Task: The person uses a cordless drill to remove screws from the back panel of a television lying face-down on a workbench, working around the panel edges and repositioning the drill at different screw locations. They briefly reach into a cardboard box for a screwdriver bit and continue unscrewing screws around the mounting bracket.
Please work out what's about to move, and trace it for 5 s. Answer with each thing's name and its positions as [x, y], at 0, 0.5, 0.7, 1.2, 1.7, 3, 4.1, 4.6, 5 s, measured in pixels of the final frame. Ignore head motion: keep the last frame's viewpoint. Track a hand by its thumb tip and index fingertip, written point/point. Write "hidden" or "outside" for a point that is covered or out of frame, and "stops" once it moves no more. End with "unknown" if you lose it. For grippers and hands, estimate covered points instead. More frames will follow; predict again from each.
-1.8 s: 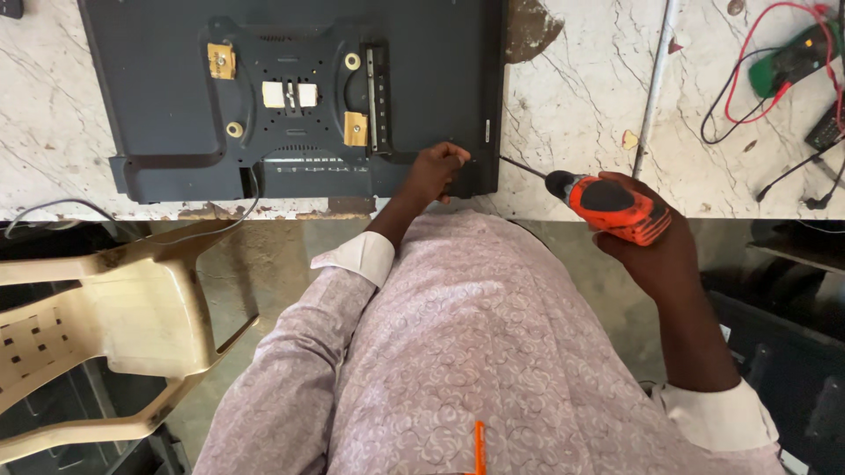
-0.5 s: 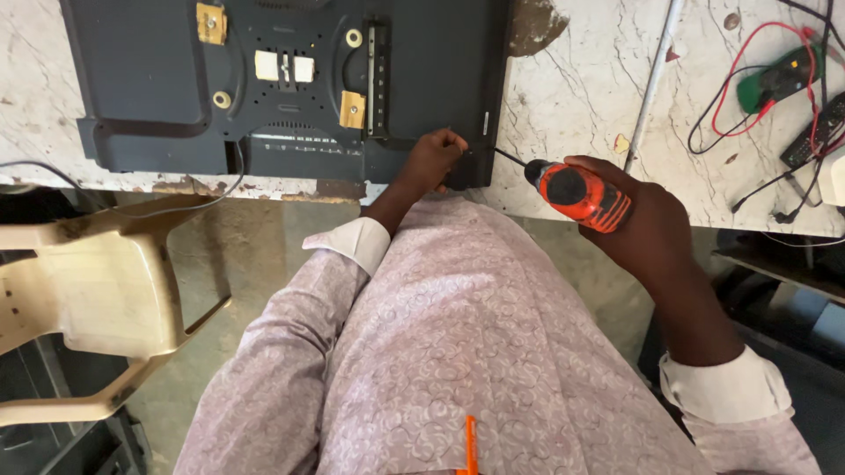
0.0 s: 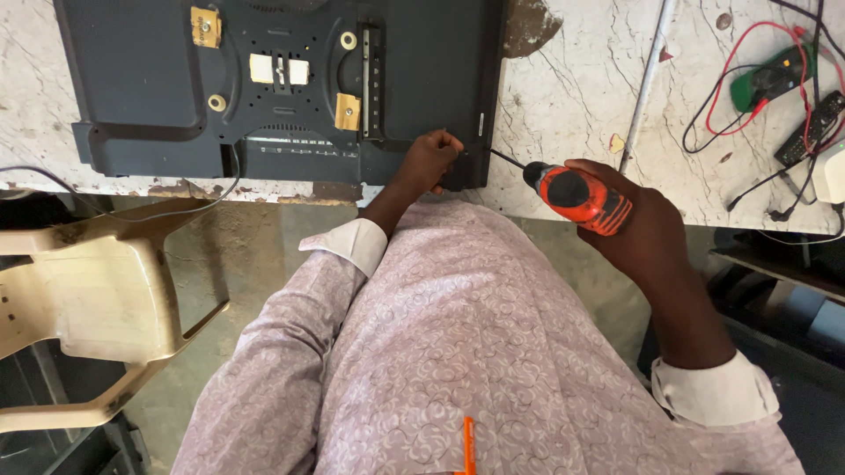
orange and black cordless drill: [577, 197] [583, 203] [581, 203] [580, 201] [581, 200] [574, 178] [641, 215] [641, 208] [588, 216]
left hand: [455, 149]/[459, 150] [454, 148]/[458, 150] [455, 149]/[459, 150] [455, 149]/[459, 150] [456, 148]/[460, 148] [457, 148]/[460, 149] [453, 129]/[457, 157] [427, 129]/[432, 136] [428, 134]/[435, 135]
right hand: [576, 224]/[576, 164] [581, 230]/[582, 169] [580, 233]/[580, 171] [578, 230]/[577, 168] [582, 227]/[581, 167] [577, 211]/[570, 151] [614, 252]/[621, 182] [610, 247]/[614, 176] [577, 247]/[583, 181]

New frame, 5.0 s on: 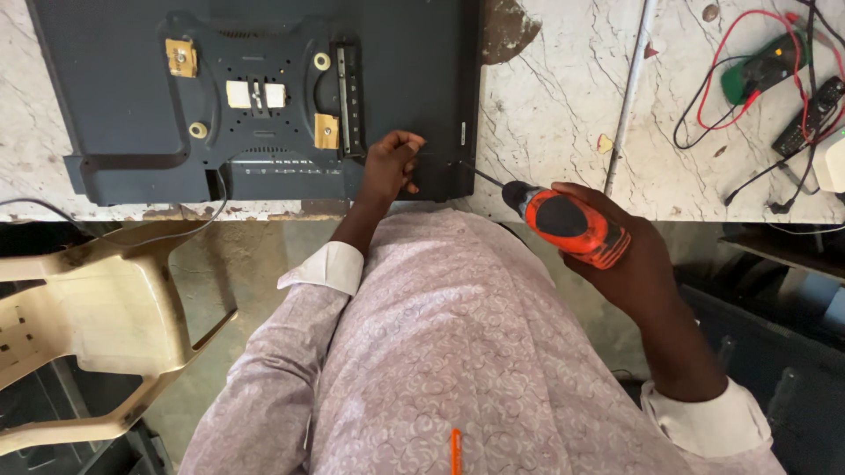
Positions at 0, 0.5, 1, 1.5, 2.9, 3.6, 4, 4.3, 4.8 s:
orange and black cordless drill: [570, 224] [562, 220] [529, 205] [529, 204] [596, 201] [487, 193] [479, 191] [473, 195] [460, 194]
left hand: [414, 143]/[421, 143] [416, 147]/[421, 145] [413, 149]/[420, 148] [413, 149]/[422, 148] [317, 124]/[327, 116] [274, 110]/[283, 104] [279, 113]/[287, 106] [277, 108]/[283, 100] [379, 212]/[386, 213]
right hand: [562, 255]/[564, 190] [553, 245]/[550, 182] [521, 220]/[521, 169] [525, 220]/[521, 169] [573, 244]/[569, 175] [480, 229]/[469, 161] [479, 217]/[457, 158] [470, 219]/[451, 158] [463, 217]/[439, 157]

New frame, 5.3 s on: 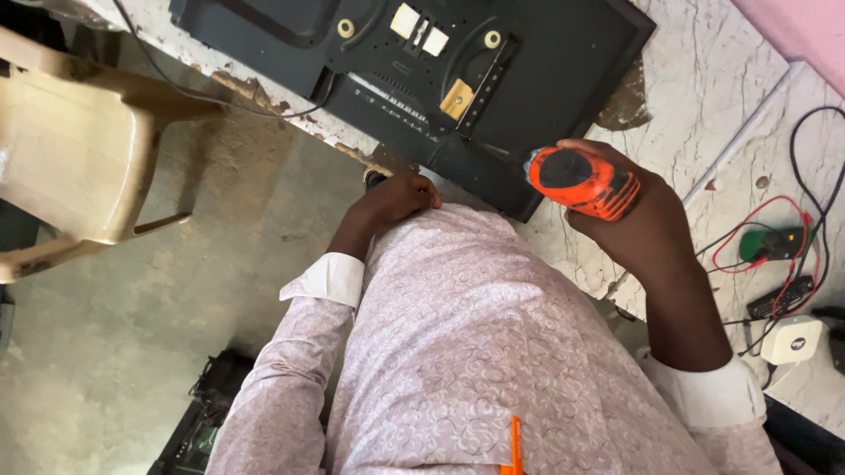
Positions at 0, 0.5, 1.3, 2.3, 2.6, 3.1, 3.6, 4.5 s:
orange and black cordless drill: [578, 179] [584, 185] [643, 258] [595, 212] [582, 212] [596, 200] [629, 173] [596, 174]
left hand: [432, 201]/[434, 206] [422, 201]/[427, 206] [454, 134]/[474, 163] [420, 154]/[427, 149] [419, 156]/[428, 156] [422, 161]/[432, 162] [408, 163]/[418, 162] [398, 183]/[407, 186]
right hand: [567, 216]/[567, 146] [565, 222]/[573, 154] [603, 287]/[619, 220] [565, 246]/[581, 175] [554, 248]/[567, 179] [567, 236]/[585, 167] [594, 207]/[622, 139] [565, 197]/[594, 137]

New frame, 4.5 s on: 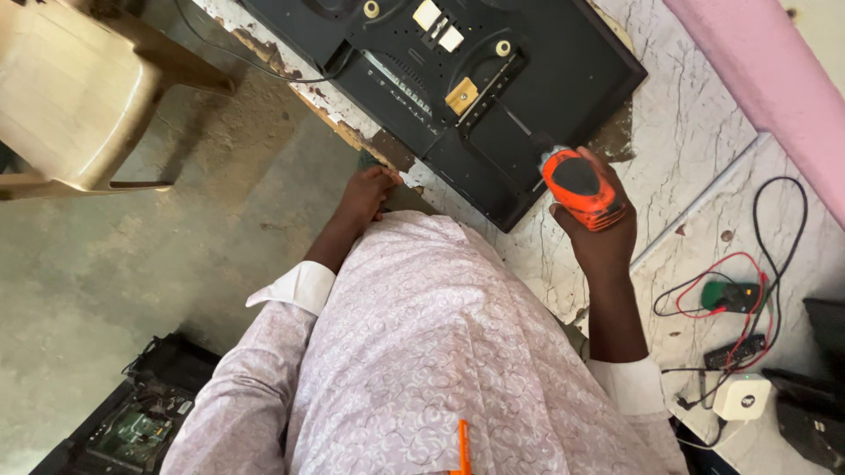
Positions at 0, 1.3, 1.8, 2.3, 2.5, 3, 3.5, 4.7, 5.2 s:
orange and black cordless drill: [580, 186] [506, 240] [539, 226] [560, 200] [558, 188] [610, 133] [607, 139] [586, 96] [590, 86]
left hand: [391, 177]/[398, 182] [400, 179]/[408, 183] [405, 175]/[412, 180] [432, 143]/[436, 152] [467, 111]/[467, 117] [470, 139]/[473, 144] [472, 177]/[474, 169] stops
right hand: [549, 205]/[582, 151] [503, 254]/[520, 211] [533, 235]/[541, 181] [578, 202]/[540, 156] [567, 197]/[540, 144] [588, 180]/[601, 105] [584, 186]/[595, 115] [584, 138]/[578, 68] [581, 137]/[581, 67]

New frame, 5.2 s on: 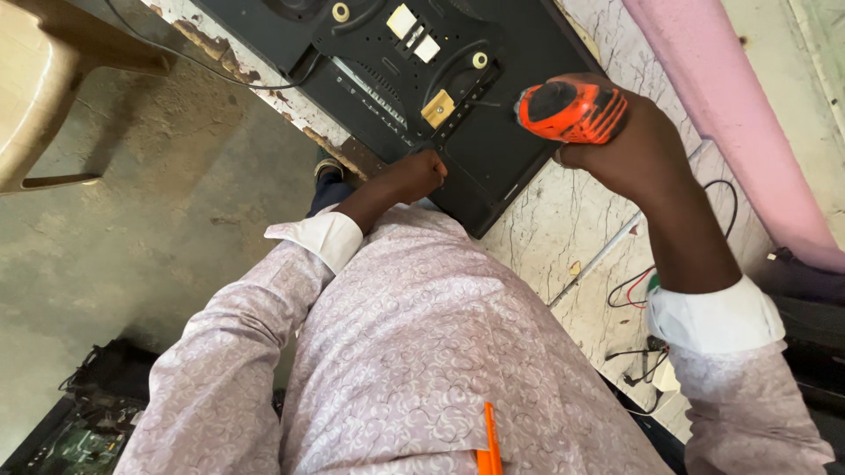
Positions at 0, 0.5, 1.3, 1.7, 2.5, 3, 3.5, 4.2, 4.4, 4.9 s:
orange and black cordless drill: [568, 111] [618, 144] [574, 232] [524, 173] [364, 53] [375, 57] [469, 139] [456, 126] [513, 86] outside
left hand: [442, 178]/[442, 173] [447, 179]/[446, 179] [383, 133]/[388, 155] [257, 42]/[271, 52] outside/[232, 28] outside/[232, 27] [294, 43]/[307, 57] [260, 15]/[259, 40] outside [285, 19]/[256, 48]
right hand: [558, 161]/[559, 90] [590, 190]/[598, 129] [549, 265]/[544, 242] [486, 202]/[492, 173] [350, 81]/[363, 7] [351, 80]/[375, 18] [428, 176]/[449, 139] [407, 166]/[419, 140] [456, 122]/[469, 92] [457, 40]/outside

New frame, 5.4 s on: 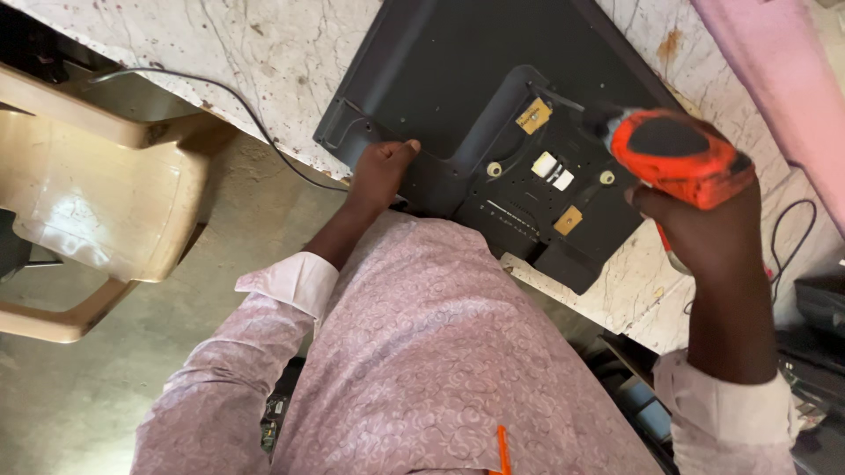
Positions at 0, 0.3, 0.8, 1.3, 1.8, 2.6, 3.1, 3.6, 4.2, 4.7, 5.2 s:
orange and black cordless drill: [671, 153] [681, 140] [728, 225] [669, 342] [679, 250] [697, 214] [698, 220] [704, 273] [691, 229] [702, 211] [700, 220]
left hand: [414, 143]/[394, 175] [416, 142]/[393, 172] [450, 128]/[449, 160] [507, 130]/[497, 155] [417, 155]/[409, 178] [426, 167]/[416, 189] [427, 166]/[414, 190] [430, 157]/[409, 182] [433, 158]/[412, 180] [433, 165]/[416, 189] [434, 165]/[416, 191]
right hand: [631, 195]/[649, 133] [640, 186]/[657, 128] [669, 261]/[687, 226] [623, 360]/[631, 322] [639, 273]/[661, 235] [662, 246]/[688, 183] [661, 248]/[686, 191] [655, 293]/[676, 256] [654, 262]/[675, 207] [665, 245]/[685, 184] [663, 247]/[689, 190]

